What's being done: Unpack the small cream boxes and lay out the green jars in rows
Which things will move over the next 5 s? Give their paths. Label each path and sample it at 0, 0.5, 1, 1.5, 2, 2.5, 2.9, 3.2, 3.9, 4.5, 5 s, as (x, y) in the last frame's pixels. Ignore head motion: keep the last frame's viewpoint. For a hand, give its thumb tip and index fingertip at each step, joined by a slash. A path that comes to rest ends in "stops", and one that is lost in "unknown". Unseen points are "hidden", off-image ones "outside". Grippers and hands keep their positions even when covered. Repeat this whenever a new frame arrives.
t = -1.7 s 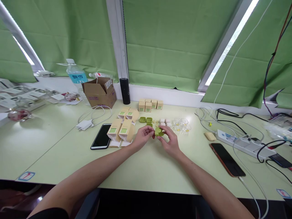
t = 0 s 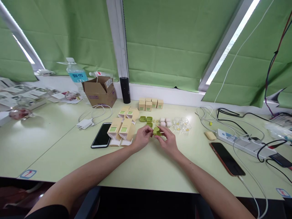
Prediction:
green plastic jar shell: (156, 131) (158, 131) (158, 131) (157, 131) (157, 133) (156, 135) (156, 137) (156, 138) (156, 138) (142, 125) (143, 125)
small pale yellow clip: hidden hidden hidden hidden hidden hidden (161, 130) (158, 125) stops
left hand: (154, 133)/(152, 134) (155, 132)/(155, 129) (157, 136)/(158, 128) (158, 137)/(158, 128) (158, 138)/(160, 129) (157, 140)/(158, 133) (156, 141)/(156, 136) (154, 143)/(155, 137) (150, 142)/(152, 145) (138, 126)/(140, 130) (137, 127)/(139, 130)
right hand: (156, 135)/(156, 126) (157, 134)/(157, 125) (158, 136)/(157, 127) (161, 134)/(156, 129) (161, 134)/(156, 132) (160, 134)/(157, 135) (163, 130)/(160, 130) (160, 124)/(158, 126) (157, 121)/(155, 124) (156, 139)/(152, 139) (154, 140)/(150, 140)

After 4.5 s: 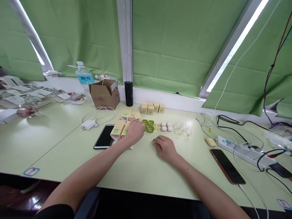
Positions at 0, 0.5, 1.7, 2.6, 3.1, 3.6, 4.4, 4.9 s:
small cream box with green label: (162, 108) (162, 108) (162, 108) (163, 108) (166, 112) (152, 140) (155, 142) (155, 144)
left hand: (140, 129)/(141, 133) (139, 130)/(141, 133) (149, 110)/(151, 108) (159, 112)/(162, 108) (164, 114)/(164, 108) (156, 148)/(152, 136) (154, 148)/(154, 138) (150, 149)/(156, 140)
right hand: (157, 143)/(153, 143) (155, 144)/(151, 144) (154, 146)/(149, 143) (154, 147)/(149, 144) (157, 146)/(155, 146) (165, 143)/(167, 147) (162, 141)/(161, 137) (159, 145)/(158, 134)

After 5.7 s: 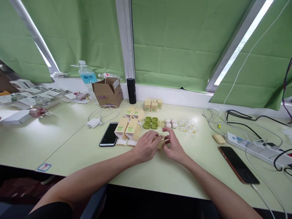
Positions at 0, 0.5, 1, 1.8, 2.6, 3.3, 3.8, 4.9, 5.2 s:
small cream box with green label: (160, 142) (158, 138) (160, 137) (159, 138) (156, 130) (154, 127) (160, 133) (164, 131) (163, 132)
green plastic jar shell: hidden hidden hidden hidden (174, 130) (167, 137) stops
clear plastic jar cover: hidden hidden hidden hidden (171, 133) (166, 140) hidden hidden hidden
left hand: (157, 146)/(163, 138) (158, 143)/(159, 132) (157, 141)/(160, 133) (156, 143)/(162, 132) (154, 136)/(156, 124) (147, 124)/(150, 122) (153, 128)/(157, 127) (159, 141)/(158, 128) (160, 145)/(159, 128)
right hand: (163, 146)/(162, 131) (170, 138)/(171, 126) (172, 132)/(170, 131) (162, 140)/(163, 141) (178, 125)/(178, 128) (169, 135)/(168, 135) (164, 139)/(170, 126) (165, 136)/(173, 126) (166, 135)/(173, 126)

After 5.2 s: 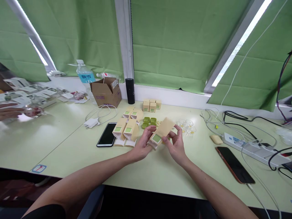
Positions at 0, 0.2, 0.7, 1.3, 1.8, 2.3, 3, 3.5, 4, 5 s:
small cream box with green label: (161, 133) (164, 130) (163, 131) (162, 133) (163, 135) (156, 128) (177, 104) (181, 112) (179, 112) (182, 112)
left hand: (158, 146)/(157, 129) (158, 147)/(158, 130) (156, 140)/(158, 130) (161, 147)/(157, 127) (160, 138)/(157, 143) (154, 130)/(150, 135) (157, 135)/(156, 134) (158, 137)/(157, 137) stops
right hand: (164, 136)/(171, 126) (167, 133)/(173, 125) (165, 133)/(173, 125) (164, 134)/(173, 125) (166, 133)/(176, 125) (165, 137)/(169, 130) (179, 111)/(182, 111) (184, 112)/(186, 112) (182, 115)/(179, 114) (184, 115)/(182, 115)

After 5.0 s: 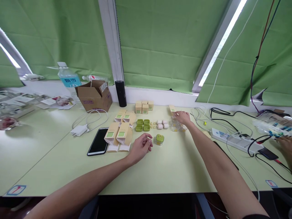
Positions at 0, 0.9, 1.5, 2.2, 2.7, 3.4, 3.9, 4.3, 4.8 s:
green plastic jar shell: (160, 138) (159, 138) (159, 135) (152, 129) (149, 133) (151, 137) stops
clear plastic jar cover: (160, 142) (159, 142) (159, 141) (160, 140) (173, 138) (176, 135) (176, 137) (185, 136) (185, 136)
left hand: (153, 139)/(152, 140) (156, 147)/(155, 134) (157, 145)/(157, 132) (154, 132)/(151, 126) (153, 137)/(147, 132) (154, 140)/(148, 135) stops
right hand: (176, 115)/(174, 115) (161, 138)/(158, 137) (162, 134)/(161, 135) (162, 136)/(162, 135) (177, 140)/(174, 141) (184, 139)/(179, 138) (185, 139)/(179, 138) (194, 138)/(189, 138) (194, 134)/(190, 134)

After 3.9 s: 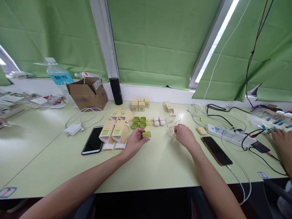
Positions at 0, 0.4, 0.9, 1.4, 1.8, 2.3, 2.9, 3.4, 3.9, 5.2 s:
clear plastic jar cover: (172, 133) (181, 133) stops
white rounded jar insert: hidden hidden hidden hidden (148, 136) (148, 135) (149, 136) (148, 135) (147, 135) (152, 131)
left hand: (151, 137)/(144, 133) (151, 137)/(144, 133) (151, 137)/(144, 133) (147, 131)/(144, 132) (147, 132)/(143, 133) (145, 134)/(144, 130) (145, 135)/(147, 131) (146, 135)/(147, 132) (143, 134)/(147, 133) (148, 137)/(147, 130)
right hand: (182, 135)/(176, 135) (190, 134)/(186, 134) (190, 131)/(186, 130) (149, 137)/(146, 131) (149, 137)/(147, 132) (148, 138)/(147, 132) (148, 139)/(146, 131) (147, 139)/(144, 131) (147, 137)/(144, 132) (151, 134)/(150, 129)

